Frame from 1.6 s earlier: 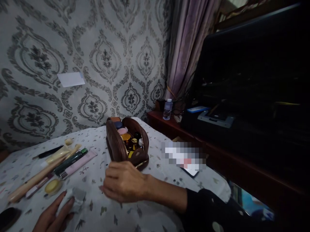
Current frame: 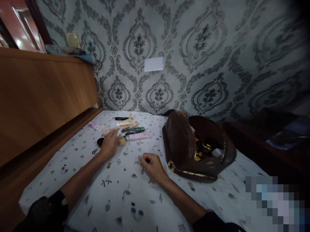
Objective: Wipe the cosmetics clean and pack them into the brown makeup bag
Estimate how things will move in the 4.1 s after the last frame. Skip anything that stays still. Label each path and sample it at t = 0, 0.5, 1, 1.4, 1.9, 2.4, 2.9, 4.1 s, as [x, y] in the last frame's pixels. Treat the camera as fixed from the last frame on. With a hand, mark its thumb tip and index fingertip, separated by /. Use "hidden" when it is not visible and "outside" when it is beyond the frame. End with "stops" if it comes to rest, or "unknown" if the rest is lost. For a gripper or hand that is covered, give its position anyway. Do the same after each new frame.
white wipe: [119, 133] [116, 135] [115, 135] [132, 148] [136, 155] [126, 146] [136, 161] [130, 155]
small lip gloss tube with dark cap: hidden hidden hidden [137, 155] [141, 161] [139, 160] [142, 162] [139, 160]
left hand: [118, 138]/[119, 132] [112, 140]/[116, 137] [110, 139]/[114, 135] [131, 152]/[133, 148] [140, 157]/[138, 158] [129, 147]/[127, 150] [130, 158]/[139, 157] [123, 156]/[132, 153]
right hand: [139, 156]/[144, 166] [138, 157]/[144, 166] [139, 158]/[145, 167] [137, 163]/[136, 146] [137, 164]/[136, 152] [140, 164]/[138, 162] [141, 163]/[142, 163] [140, 164]/[140, 161]

